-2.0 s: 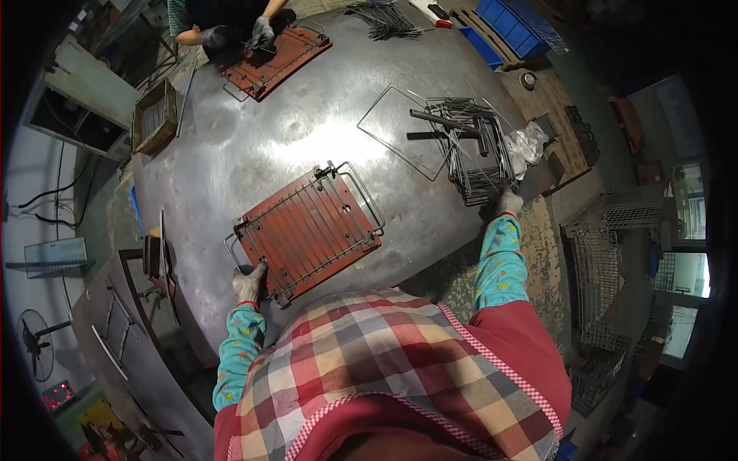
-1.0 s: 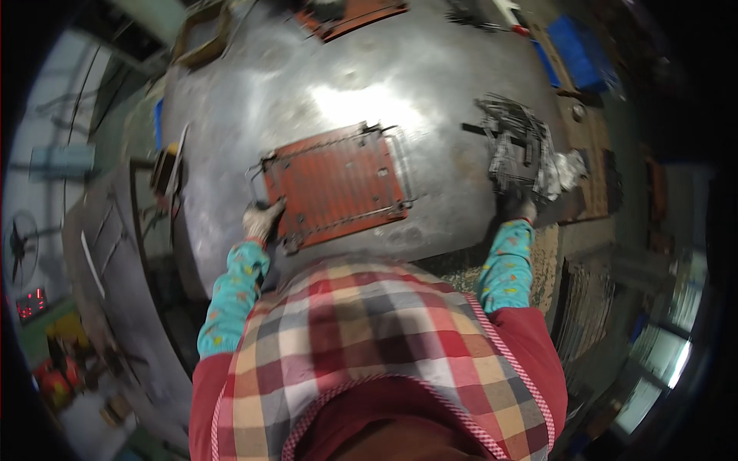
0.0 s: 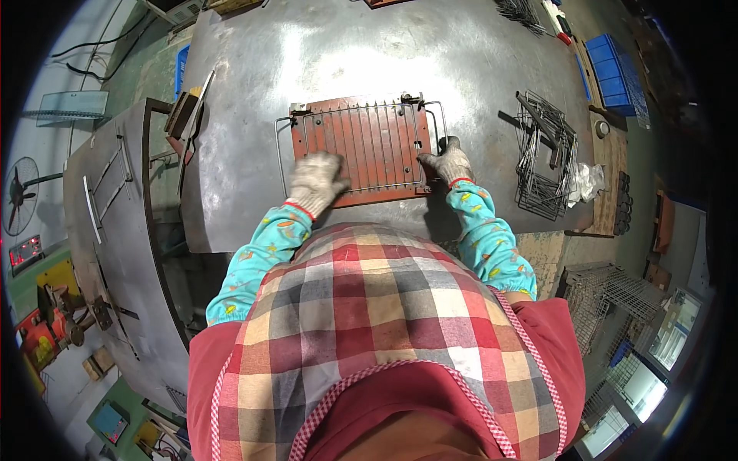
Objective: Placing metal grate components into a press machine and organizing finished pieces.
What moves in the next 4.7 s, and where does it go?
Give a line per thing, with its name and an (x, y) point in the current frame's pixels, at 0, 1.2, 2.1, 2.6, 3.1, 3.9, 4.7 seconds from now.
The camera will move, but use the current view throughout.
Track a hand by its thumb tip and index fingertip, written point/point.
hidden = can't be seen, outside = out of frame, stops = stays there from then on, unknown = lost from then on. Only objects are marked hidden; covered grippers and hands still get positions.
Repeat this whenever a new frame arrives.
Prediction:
red jig board with metal handles: (362, 150) (362, 148) (357, 131) (368, 122) (430, 91) outside outside
red jig board with metal handles: (390, 2) (390, 2) (390, 2) (390, 2) (390, 2) (301, 39) (286, 98)
T-shaped metal hammer: (542, 124) (542, 124) (542, 124) (552, 136) (583, 141) (588, 143) (576, 142)
metal rod grate: hidden hidden hidden hidden (327, 23) (305, 36) (287, 98)
left hand: (349, 186)/(331, 159) (307, 151)/(286, 122) (295, 176)/(295, 182) (317, 168)/(317, 171) (400, 155)/(395, 152) (256, 71)/(259, 80) (240, 145)/(245, 150)
right hand: (425, 159)/(452, 144) (420, 137)/(450, 127) (475, 107)/(500, 97) (544, 109)/(539, 106) (603, 150)/(599, 138) (586, 160)/(572, 142) (497, 164)/(488, 159)

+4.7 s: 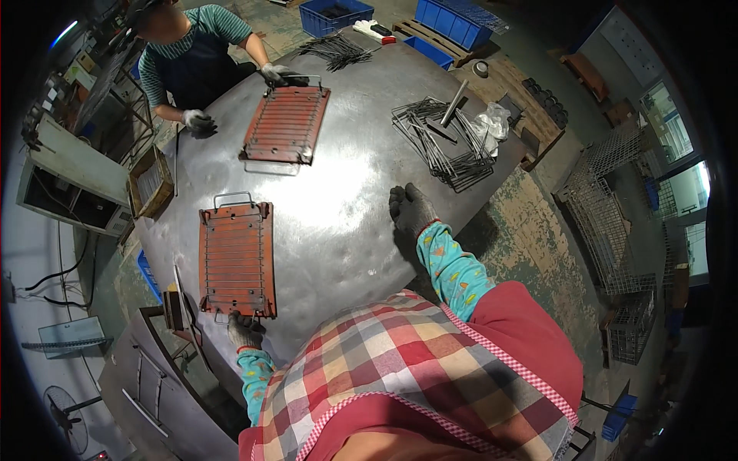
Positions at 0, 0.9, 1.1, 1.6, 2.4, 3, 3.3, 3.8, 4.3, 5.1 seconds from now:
red jig board with metal handles: (236, 259) (277, 271) (274, 280) (258, 325) (262, 319) (234, 361) (224, 429) outside outside (208, 459)
ladder-shaped metal holding frame: (148, 390) (148, 390) (157, 397) (233, 324) (254, 324) (226, 376) (221, 436) outside outside outside
metal rod grate: (236, 259) (267, 271) (267, 282) (258, 325) (262, 319) (234, 361) (224, 429) outside outside (208, 459)
left hand: (229, 313)/(235, 314) (270, 324)/(277, 321) (274, 337)/(270, 329) (249, 360)/(257, 357) (254, 357)/(253, 365) (248, 407)/(253, 408) outside outside outside outside
right hand: (410, 185)/(399, 188) (159, 359)/(154, 333) (171, 367)/(166, 345) (268, 277)/(266, 272) (279, 270)/(272, 252) (225, 293)/(225, 270) (191, 382)/(185, 359) (184, 444)/(177, 428) (172, 437)/(166, 422) (171, 432)/(164, 416)

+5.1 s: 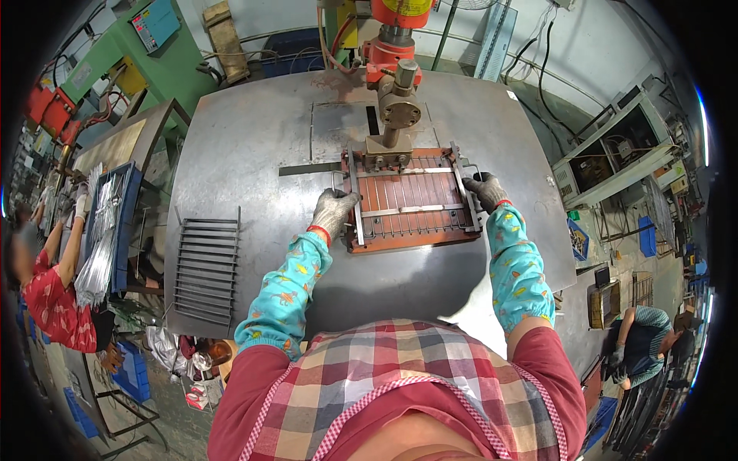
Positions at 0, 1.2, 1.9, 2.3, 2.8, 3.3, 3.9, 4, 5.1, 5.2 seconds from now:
red jig board with metal handles: (412, 198) (364, 177) (397, 203) (400, 199) (411, 199) (400, 201) (371, 202) (371, 203) (376, 232) (385, 236)
ladder-shaped metal holding frame: (412, 191) (363, 174) (396, 199) (399, 195) (410, 193) (400, 193) (370, 194) (370, 198) (529, 231) (533, 237)
metal rod grate: (412, 198) (364, 177) (397, 203) (400, 199) (411, 199) (400, 201) (371, 202) (371, 203) (374, 231) (382, 235)
left hand: (357, 195)/(345, 201) (360, 242)/(365, 237) (342, 197)/(311, 184) (347, 191)/(319, 188) (354, 186)/(326, 177) (344, 189)/(324, 181) (305, 190)/(297, 191) (303, 196)/(293, 196) (317, 185)/(299, 192) (323, 188)/(307, 194)
right hand: (464, 180)/(474, 179) (420, 166)/(441, 143) (455, 188)/(475, 174) (454, 176)/(470, 166) (462, 171)/(479, 161) (453, 175)/(471, 166) (424, 179)/(447, 158) (423, 182)/(443, 155) (517, 207)/(526, 206) (460, 186)/(473, 175)

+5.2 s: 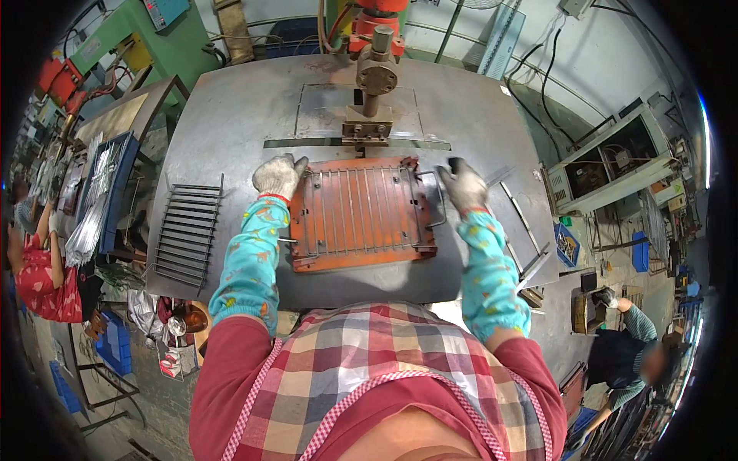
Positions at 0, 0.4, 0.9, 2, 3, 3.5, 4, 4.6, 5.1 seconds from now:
red jig board with metal handles: (361, 212) (365, 221) (377, 222) (379, 210) (375, 272) (452, 398) (452, 401) (451, 402) (447, 397)
metal rod grate: (359, 211) (363, 220) (372, 223) (196, 228) hidden hidden hidden hidden hidden
left hand: (305, 160)/(289, 166) (309, 160)/(296, 171) (345, 186)/(333, 181) (172, 265)/(174, 274) (300, 221)/(300, 228) (470, 356)/(466, 357) (470, 367)/(462, 362) (470, 365)/(462, 359) (465, 357)/(458, 349)
right hand: (440, 169)/(455, 160) (412, 163)/(430, 163) (418, 160)/(432, 161) (441, 178)/(442, 167) (442, 281)/(443, 281) (458, 443)/(456, 443) outside outside outside

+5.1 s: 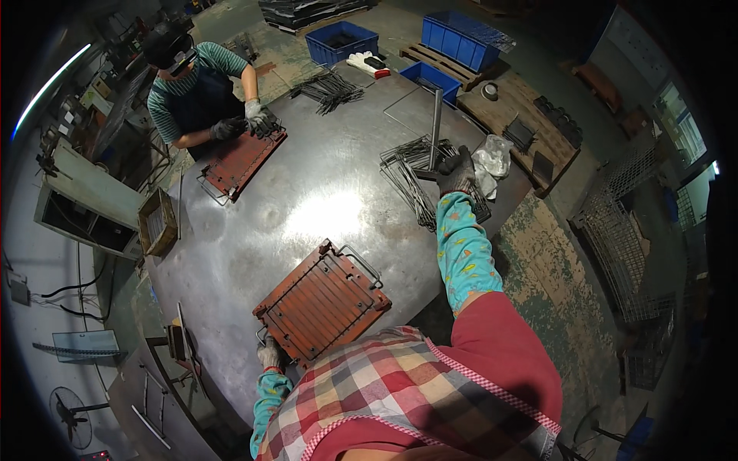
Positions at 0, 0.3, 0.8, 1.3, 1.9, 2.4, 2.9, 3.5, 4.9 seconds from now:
red jig board with metal handles: (242, 160) (242, 160) (242, 160) (242, 160) (242, 160) (242, 160) (242, 160) (221, 239) (250, 373)
red jig board with metal handles: (323, 303) (323, 306) (321, 306) (311, 318) (316, 313) (300, 286) (291, 284) (290, 262) (225, 181)
ladder-shaped metal holding frame: (153, 406) (153, 406) (153, 406) (153, 406) (153, 406) (153, 406) (153, 406) (153, 406) (211, 380)
rectangular wire frame: (427, 129) (425, 97) (308, 301) (313, 306) hidden hidden hidden hidden hidden
left hand: (266, 335)/(267, 340) (268, 334)/(273, 339) (275, 324)/(276, 336) (287, 334)/(277, 340) (288, 333)/(273, 340) (293, 328)/(294, 337) (231, 315)/(244, 320) (217, 281)/(223, 291) (256, 401)/(264, 402)
right hand: (463, 149)/(461, 164) (466, 133)/(462, 131) (347, 283)/(345, 286) (353, 291)/(354, 290) (392, 297)/(403, 291) (328, 279)/(329, 263) (301, 352)/(297, 340) (337, 325)/(328, 316) (241, 337)/(241, 329)

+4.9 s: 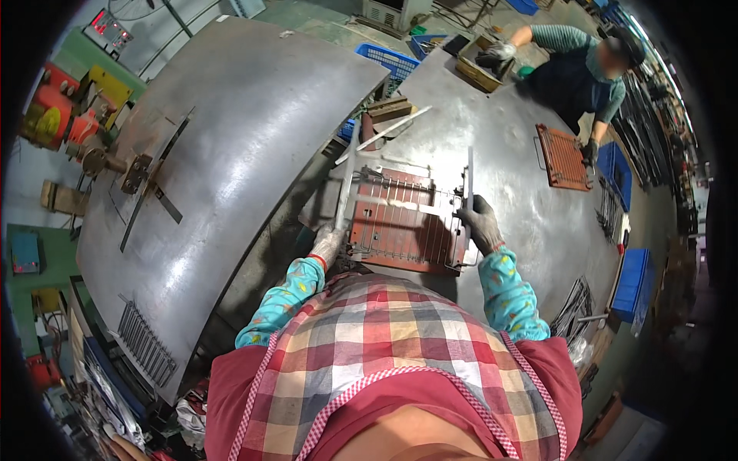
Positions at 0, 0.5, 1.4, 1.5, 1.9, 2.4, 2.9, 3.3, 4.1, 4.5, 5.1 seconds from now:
red jig board with metal handles: (406, 222) (409, 225) (345, 201) (333, 199) (201, 203) (185, 183) (189, 175) (188, 176) (166, 211) (145, 204) (166, 188)
ladder-shaped metal holding frame: (406, 187) (415, 223) (346, 199) (333, 195) (210, 194) (194, 173) (198, 166) (198, 167) (174, 205) (150, 202) (179, 181)
left hand: (344, 224)/(338, 229) (360, 233)/(345, 233) (280, 237)/(270, 238) (268, 237)/(259, 239) (175, 244)/(176, 252) (157, 220)/(162, 228) (161, 213)/(164, 223) (163, 215)/(166, 223) (133, 249)/(139, 254) (165, 246)/(175, 236) (146, 230)/(137, 241)
right hand: (459, 211)/(460, 206) (455, 245)/(467, 243) (425, 186)/(438, 173) (413, 179)/(426, 166) (241, 150)/(256, 133) (212, 129)/(226, 116) (217, 121)/(231, 108) (215, 123)/(229, 110) (190, 159)/(206, 143) (167, 144)/(171, 113) (205, 135)/(217, 117)

